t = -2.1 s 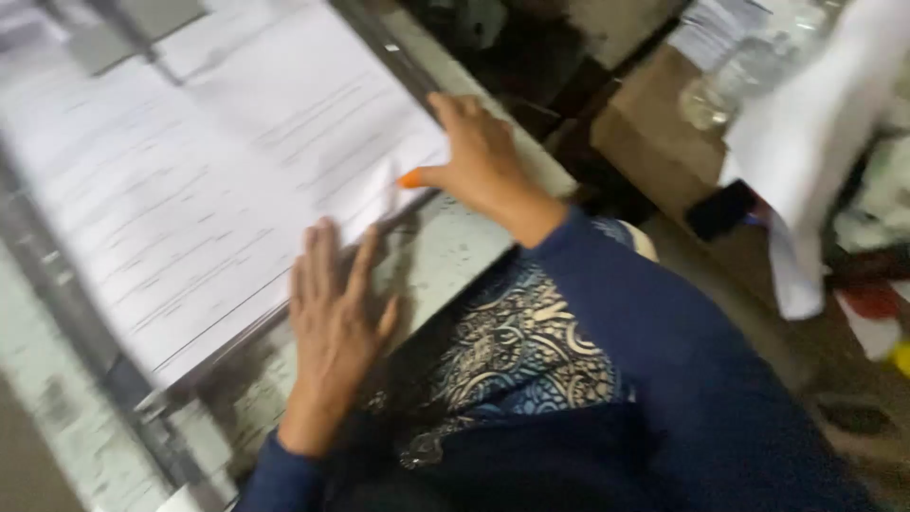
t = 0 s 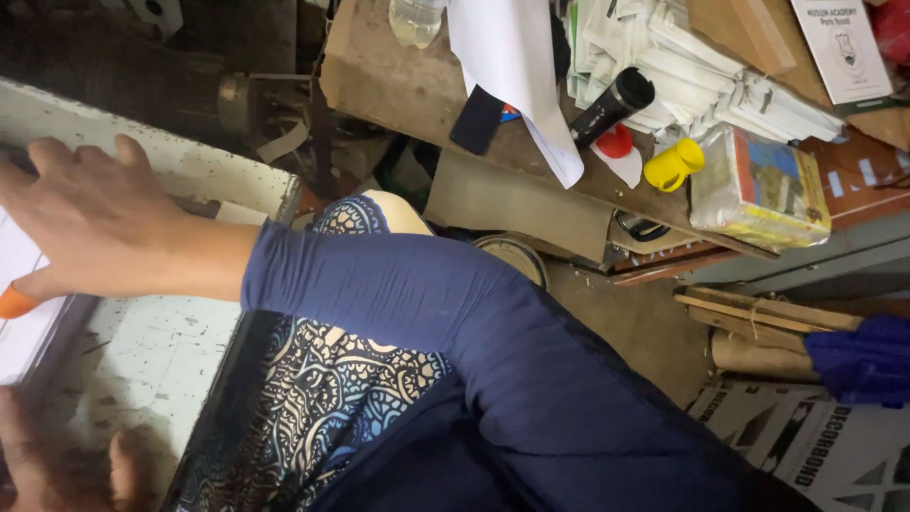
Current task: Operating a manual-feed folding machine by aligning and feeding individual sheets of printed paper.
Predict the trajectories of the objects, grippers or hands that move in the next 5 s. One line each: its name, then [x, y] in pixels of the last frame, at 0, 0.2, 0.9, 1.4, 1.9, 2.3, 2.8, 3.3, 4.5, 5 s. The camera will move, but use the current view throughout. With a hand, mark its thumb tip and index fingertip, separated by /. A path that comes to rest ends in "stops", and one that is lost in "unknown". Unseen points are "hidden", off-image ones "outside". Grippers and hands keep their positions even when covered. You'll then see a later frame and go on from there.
printed white paper sheets: [20, 299] [1, 298] outside outside outside outside outside outside outside outside
left hand: [122, 436]/outside [120, 435]/outside [67, 479]/outside [48, 484]/outside [55, 490]/outside [63, 484]/outside [61, 485]/outside [59, 484]/outside stops
right hand: [4, 321]/outside [23, 318]/outside outside outside outside outside outside outside outside outside

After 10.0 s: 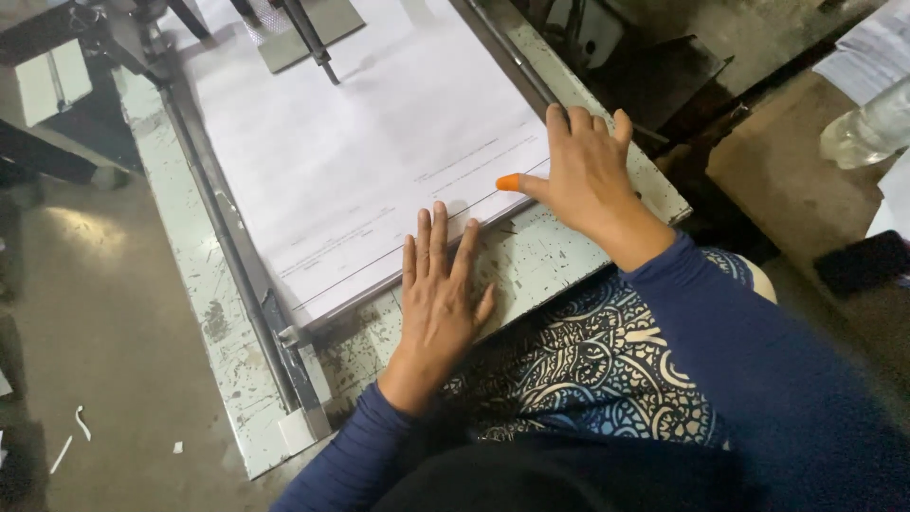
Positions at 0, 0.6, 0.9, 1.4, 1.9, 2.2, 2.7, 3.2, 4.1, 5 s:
right hand: [508, 180]/[555, 110] [520, 182]/[556, 110] [519, 181]/[555, 110] [523, 181]/[557, 109] [522, 183]/[556, 110] [516, 183]/[555, 110] [507, 183]/[556, 110] [519, 182]/[555, 110] [509, 184]/[555, 110] [493, 190]/[551, 103]

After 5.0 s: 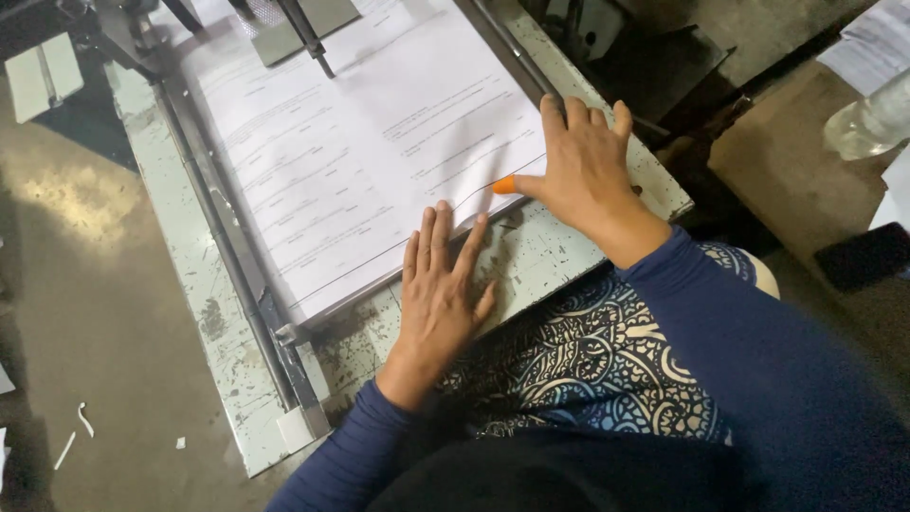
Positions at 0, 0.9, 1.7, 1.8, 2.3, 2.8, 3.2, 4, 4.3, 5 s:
right hand: [491, 186]/[549, 96] [509, 179]/[544, 104] [494, 181]/[544, 99] [511, 182]/[541, 100] [508, 181]/[558, 92] [509, 180]/[558, 92] [514, 180]/[559, 92] [494, 183]/[549, 96] [503, 184]/[541, 97] [503, 186]/[539, 100]

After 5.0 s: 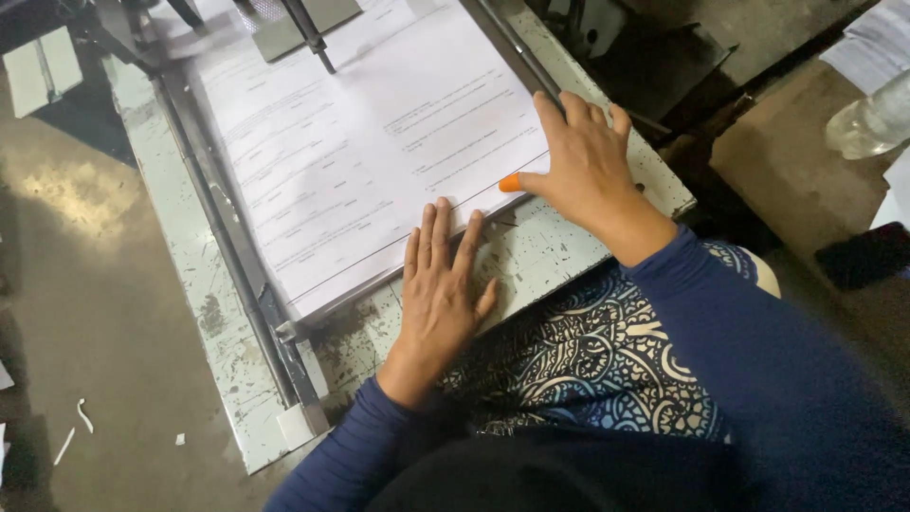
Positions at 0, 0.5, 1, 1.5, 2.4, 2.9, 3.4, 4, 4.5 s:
right hand: [503, 183]/[540, 96] [503, 187]/[539, 94] [504, 186]/[536, 94] [503, 180]/[539, 95] [522, 176]/[560, 86] [531, 171]/[563, 90] [533, 169]/[565, 94] [530, 170]/[562, 91] [525, 170]/[561, 93]

